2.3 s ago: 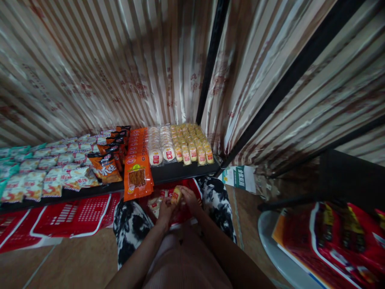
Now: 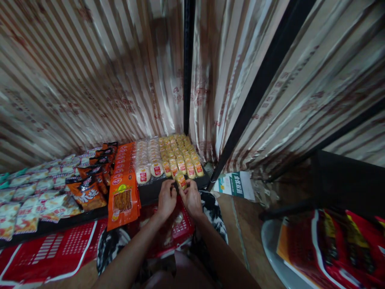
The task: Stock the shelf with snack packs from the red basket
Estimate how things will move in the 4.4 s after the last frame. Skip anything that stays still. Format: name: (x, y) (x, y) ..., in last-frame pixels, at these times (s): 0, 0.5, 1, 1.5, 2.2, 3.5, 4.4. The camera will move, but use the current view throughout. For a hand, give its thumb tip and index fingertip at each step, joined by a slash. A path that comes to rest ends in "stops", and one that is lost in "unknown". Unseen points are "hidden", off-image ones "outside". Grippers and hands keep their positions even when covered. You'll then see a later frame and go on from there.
small yellow snack pack with red label: (181, 181) (181, 172) stops
left hand: (173, 189)/(175, 182) (177, 188)/(180, 178) (179, 187)/(184, 179) (179, 187)/(184, 179) (173, 188)/(176, 175) (171, 179)/(169, 167) (169, 176)/(168, 165)
right hand: (182, 187)/(185, 182) (182, 182)/(182, 179) (185, 184)/(183, 176) stops

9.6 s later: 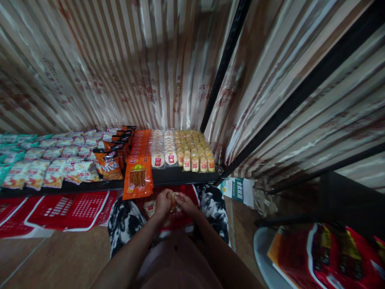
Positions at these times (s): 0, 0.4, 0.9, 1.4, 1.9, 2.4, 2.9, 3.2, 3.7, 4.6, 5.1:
small yellow snack pack with red label: (174, 198) (173, 199) (174, 193) (177, 189) (180, 184) (188, 180) (189, 178) (190, 178) (191, 175) (189, 167) (189, 168)
left hand: (170, 195)/(173, 193) (170, 192)/(172, 190) (173, 193)/(173, 188) (176, 191)/(176, 187) (178, 185)/(178, 180) (185, 182)/(185, 177) (187, 179)/(187, 174) (188, 179)/(188, 173) (189, 175)/(188, 170) (187, 171)/(186, 165) (185, 174)/(185, 168)
right hand: (174, 197)/(171, 197) (172, 204)/(172, 198) (175, 199)/(174, 194) (178, 195)/(177, 189) (183, 190)/(183, 187) (190, 187)/(189, 183) (193, 186)/(191, 180) (195, 185)/(193, 180) (195, 183)/(194, 176) (193, 176)/(192, 168) (195, 178)/(192, 170)

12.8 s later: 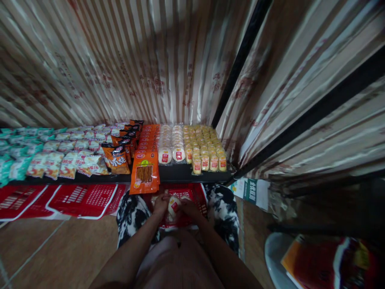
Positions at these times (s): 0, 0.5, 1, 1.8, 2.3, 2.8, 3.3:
round white rice cracker pack: (174, 207) (176, 204) (177, 204) (178, 190) (178, 174) (179, 167) (179, 161)
left hand: (167, 199)/(169, 197) (168, 202)/(167, 195) (175, 202)/(172, 195) (173, 190)/(170, 180) (173, 178)/(171, 169) (174, 175)/(174, 166) (176, 171)/(176, 162)

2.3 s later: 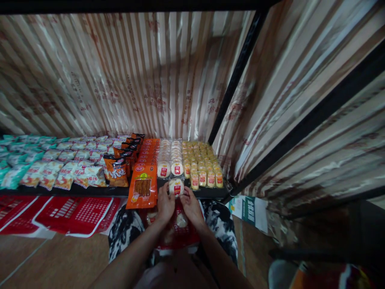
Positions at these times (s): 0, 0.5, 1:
round white rice cracker pack: (176, 188) (177, 181) (177, 175)
left hand: (171, 192)/(169, 183) (172, 189)/(172, 180) (174, 185)/(175, 176)
right hand: (182, 195)/(182, 187) (182, 188)/(182, 182) (181, 185)/(180, 177)

